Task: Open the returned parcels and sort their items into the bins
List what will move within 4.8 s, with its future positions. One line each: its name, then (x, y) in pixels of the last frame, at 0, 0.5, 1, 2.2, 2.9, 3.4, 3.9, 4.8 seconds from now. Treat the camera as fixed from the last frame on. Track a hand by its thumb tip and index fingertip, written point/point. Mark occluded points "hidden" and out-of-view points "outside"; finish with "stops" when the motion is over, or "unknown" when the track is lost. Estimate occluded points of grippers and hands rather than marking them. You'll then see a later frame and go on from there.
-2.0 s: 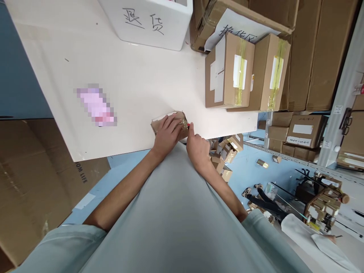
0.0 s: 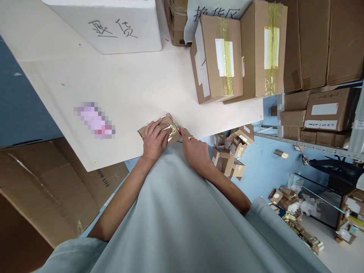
small cardboard box: (160, 130) (159, 129) (159, 130) (154, 134) (147, 136) (161, 125) (162, 125) (166, 128)
red and black utility knife: (180, 131) (177, 130) (180, 131) (191, 118) (190, 128) stops
white wrapping sheet: hidden hidden hidden (170, 129) (159, 131) (168, 125) (170, 124) (175, 123)
left hand: (169, 133)/(172, 131) (168, 131)/(172, 130) (169, 133)/(172, 131) (152, 144)/(154, 136) (130, 150)/(130, 142) (138, 135)/(140, 129) (155, 138)/(145, 127) (159, 142)/(148, 131)
right hand: (187, 142)/(182, 128) (186, 141)/(180, 126) (187, 142)/(181, 129) (194, 120)/(194, 111) (180, 121)/(176, 122) (185, 124)/(181, 121) (177, 122)/(174, 111) (175, 110)/(176, 111)

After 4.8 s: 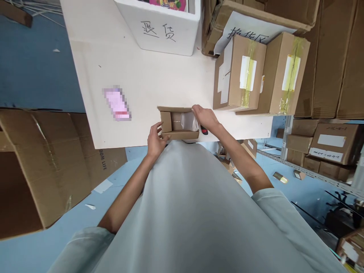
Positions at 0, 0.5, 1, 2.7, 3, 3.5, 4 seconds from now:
small cardboard box: (179, 124) (179, 122) (178, 119) (179, 122) (176, 123) (176, 111) (158, 75)
white wrapping sheet: (188, 121) (190, 121) (195, 117) (113, 130) (167, 128) stops
left hand: (170, 135)/(163, 123) (177, 134)/(176, 126) (197, 123)/(190, 123) (148, 144)/(147, 145) (158, 133)/(158, 126) (167, 119)/(166, 116) unknown
right hand: (192, 109)/(192, 110) (196, 104)/(195, 104) (207, 124)/(203, 122) (140, 117)/(134, 106) (195, 119)/(201, 114) (191, 119)/(194, 112) (189, 94)/(191, 92)

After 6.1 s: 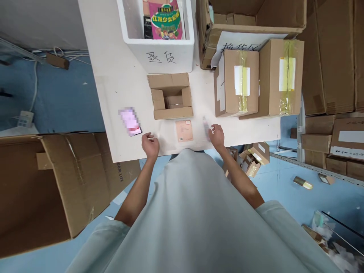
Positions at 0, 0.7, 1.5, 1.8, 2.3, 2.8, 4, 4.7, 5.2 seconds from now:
flat pink illustrated packet: (184, 131) (185, 129) (174, 90) (181, 94) (175, 110) (181, 99) (176, 106) (177, 103) (169, 78)
right hand: (210, 130)/(210, 127) (187, 141)/(183, 134) (176, 112)/(176, 97) (173, 108)/(170, 103) (179, 109)/(173, 105) (168, 112)/(166, 105) (180, 109)/(181, 104) (180, 98)/(180, 94) (164, 68)/(167, 61)

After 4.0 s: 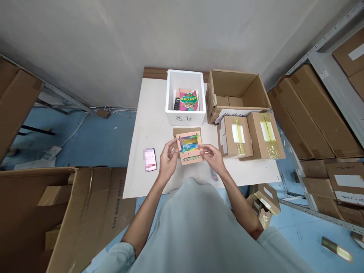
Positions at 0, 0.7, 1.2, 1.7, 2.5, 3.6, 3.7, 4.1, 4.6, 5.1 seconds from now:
small cardboard box: (185, 132) (185, 132) (185, 132) (185, 132) (185, 132) (185, 132) (185, 132) (185, 132) (187, 125) (189, 138)
flat pink illustrated packet: (189, 148) (190, 146) (186, 129) (182, 92) stops
white wrapping sheet: (189, 171) (189, 171) (189, 171) (189, 171) (193, 173) (193, 140) (189, 142) (188, 139) (186, 141) (188, 145)
left hand: (180, 149)/(178, 139) (184, 148)/(185, 144) (176, 127)/(178, 125) (165, 150)/(166, 148) (195, 174)/(194, 168) (188, 153)/(192, 147) (187, 149)/(189, 139) (185, 143)/(186, 143) (176, 141)/(173, 138) (175, 147)/(173, 144)
right hand: (200, 151)/(199, 148) (201, 145)/(199, 142) (195, 130)/(193, 125) (204, 154)/(203, 153) (195, 173)/(195, 173) (193, 153)/(195, 141) (189, 153)/(188, 142) (190, 143)/(186, 142) (198, 139)/(196, 136) (202, 149)/(202, 149)

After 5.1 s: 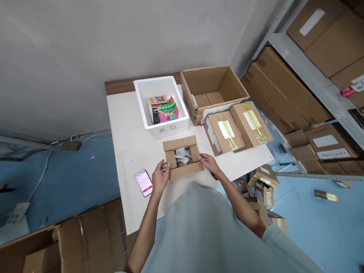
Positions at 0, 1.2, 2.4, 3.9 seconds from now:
small cardboard box: (183, 157) outside hidden hidden
white wrapping sheet: (183, 156) (314, 230) hidden hidden
long taped cardboard box with white labels: (224, 133) (224, 133) (225, 132) (203, 151)
left hand: (170, 163)/(166, 160) (293, 222)/(294, 216) (219, 190)/(216, 183) (188, 162)/(181, 157)
right hand: (197, 156)/(197, 156) (319, 248)/(311, 241) (233, 142)/(229, 147) (232, 153)/(225, 151)

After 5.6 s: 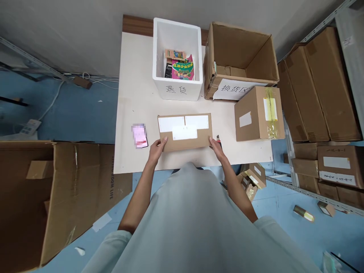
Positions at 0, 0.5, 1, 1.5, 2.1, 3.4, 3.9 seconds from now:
long taped cardboard box with white labels: (185, 132) (188, 140) (191, 148) (188, 148) (199, 145) (177, 145) (192, 155)
left hand: (167, 137)/(166, 140) (175, 159)/(169, 154) (169, 155)/(165, 147) (169, 152)/(164, 144) (192, 161)/(188, 148) (151, 148)/(149, 150) (171, 162)/(167, 157)
right hand: (209, 136)/(207, 137) (210, 150)/(207, 147) (219, 150)/(219, 142) (212, 148)/(212, 142) (227, 147)/(225, 145) (192, 145)/(194, 140) (219, 156)/(217, 155)

